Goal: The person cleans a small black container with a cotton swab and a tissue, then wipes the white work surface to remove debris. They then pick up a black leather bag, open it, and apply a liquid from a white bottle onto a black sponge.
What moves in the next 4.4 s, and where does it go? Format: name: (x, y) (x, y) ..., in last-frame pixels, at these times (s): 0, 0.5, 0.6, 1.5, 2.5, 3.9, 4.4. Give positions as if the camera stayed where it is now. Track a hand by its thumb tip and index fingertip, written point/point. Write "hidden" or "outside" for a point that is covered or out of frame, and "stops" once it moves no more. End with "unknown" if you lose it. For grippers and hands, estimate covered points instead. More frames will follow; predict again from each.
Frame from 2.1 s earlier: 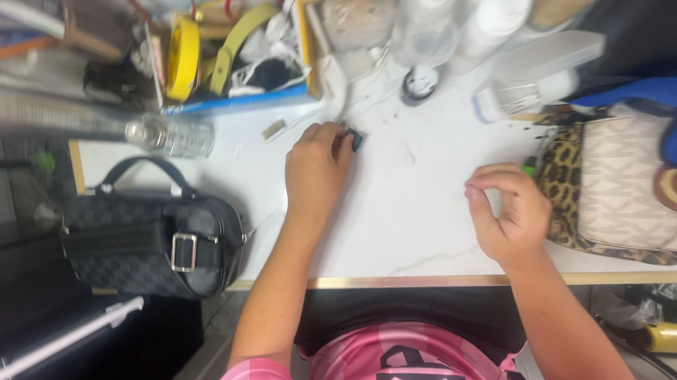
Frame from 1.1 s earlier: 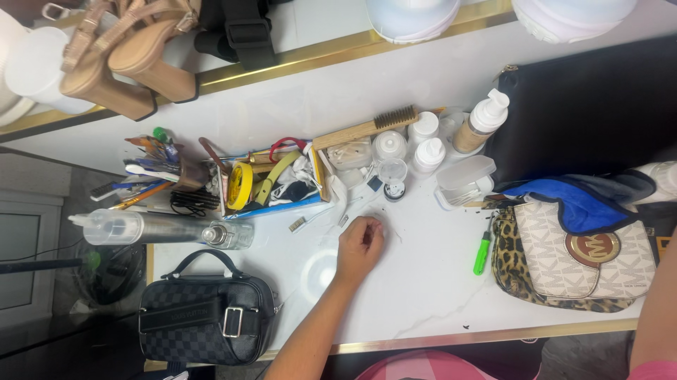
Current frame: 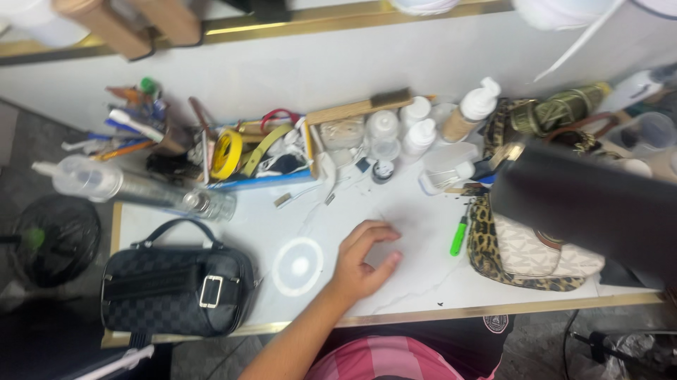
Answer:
black leather zip pouch: (504, 189) (395, 277) (381, 275) (367, 269) (367, 273) (357, 276) (356, 265)
left hand: (396, 253)/(391, 234) (315, 284)/(307, 263) (312, 287)/(303, 266) (307, 280)/(292, 270) (283, 321)/(316, 294) (335, 244)/(327, 248) (277, 348)/(269, 345)

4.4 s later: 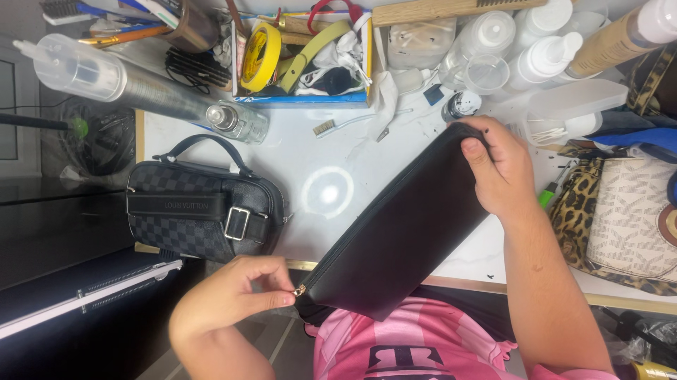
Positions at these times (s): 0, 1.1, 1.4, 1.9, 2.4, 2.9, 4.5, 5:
left hand: (292, 304)/(284, 297) (444, 225)/(451, 209) (437, 211)/(438, 202) (404, 207)/(399, 188) (406, 200)/(402, 186) (380, 209)/(360, 173) (352, 133)/(374, 107) (364, 130)/(372, 119)
right hand: (461, 139)/(456, 125) (459, 264)/(423, 225) (444, 256)/(411, 215) (415, 236)/(404, 205) (415, 232)/(403, 196) (470, 216)/(511, 178) unknown

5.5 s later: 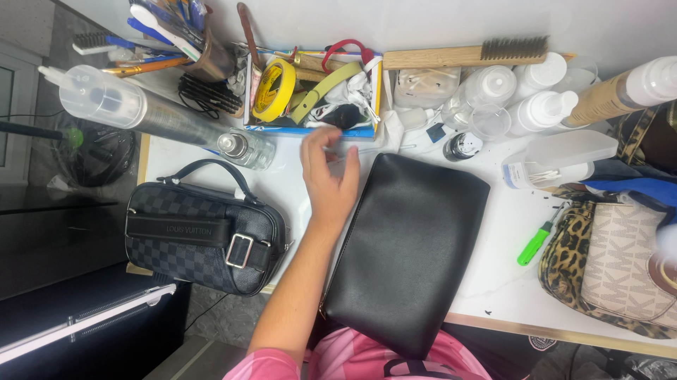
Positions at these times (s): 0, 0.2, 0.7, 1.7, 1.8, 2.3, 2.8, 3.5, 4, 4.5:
black sponge: (344, 116) (347, 118) (407, 169) (436, 262) (435, 260) (447, 247) (442, 252) (434, 256) (439, 253) (440, 245)
white bottle with black nozzle: hidden (566, 263) (516, 239) (516, 247) stops
small black nozzle cap: hidden (643, 276) (562, 249) (559, 263) stops
left hand: (352, 150)/(338, 134) (357, 130)/(336, 108) (387, 178)/(381, 165) (419, 256)/(416, 249) (414, 253)/(411, 246) (414, 255)/(411, 249) (418, 248)/(414, 240) (418, 247)/(409, 238) (407, 238)/(405, 235) (407, 227)/(403, 222)

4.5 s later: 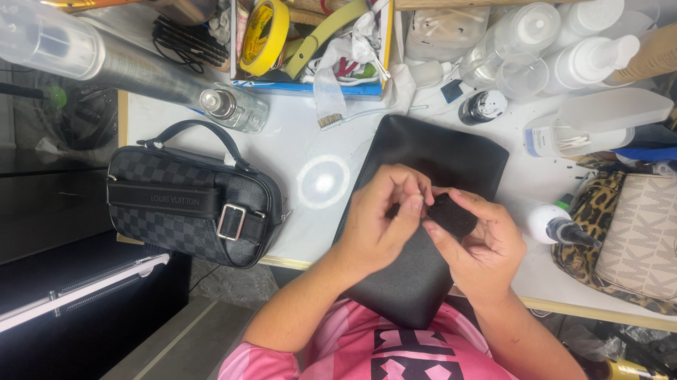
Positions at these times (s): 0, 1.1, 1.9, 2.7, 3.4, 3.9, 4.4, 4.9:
black sponge: (452, 215) (579, 304) (555, 254) (621, 242) (600, 180) (586, 174) (639, 237) (566, 335)
small black nozzle cap: (592, 242) (592, 242) hidden (341, 143) stops
left hand: (420, 197)/(416, 192) (540, 216)/(555, 187) (590, 243)/(606, 226) (351, 148)/(340, 141) (345, 147)/(337, 138) (346, 146)/(337, 138) (349, 153)/(349, 149) (499, 311)/(513, 285)
right hand: (432, 226)/(456, 197) (528, 267)/(583, 283) (518, 231)/(568, 231) (577, 217)/(617, 223) (581, 159)/(614, 170) (575, 152)/(596, 162) (588, 198)/(646, 215) (527, 340)/(587, 302)

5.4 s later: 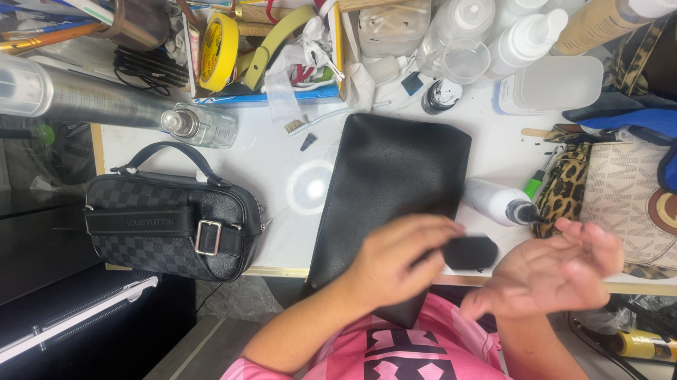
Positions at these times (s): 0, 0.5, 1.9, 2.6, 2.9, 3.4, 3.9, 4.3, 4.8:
black sponge: (470, 252) (419, 196) (422, 196) (417, 193) stops
white bottle with black nozzle: (499, 201) (498, 204) (550, 213) (545, 227) (544, 230) (544, 232) (552, 234) stops
left hand: (445, 255)/(451, 234) (410, 206)/(406, 190) (411, 208)/(395, 203) stops
right hand: (481, 304)/(560, 252) (510, 207)/(461, 217) (545, 231)/(548, 188) (510, 241)/(533, 198) (509, 244)/(537, 196) (499, 247)/(536, 201) (505, 243)/(550, 204) (514, 238)/(564, 202) (516, 236)/(570, 202)

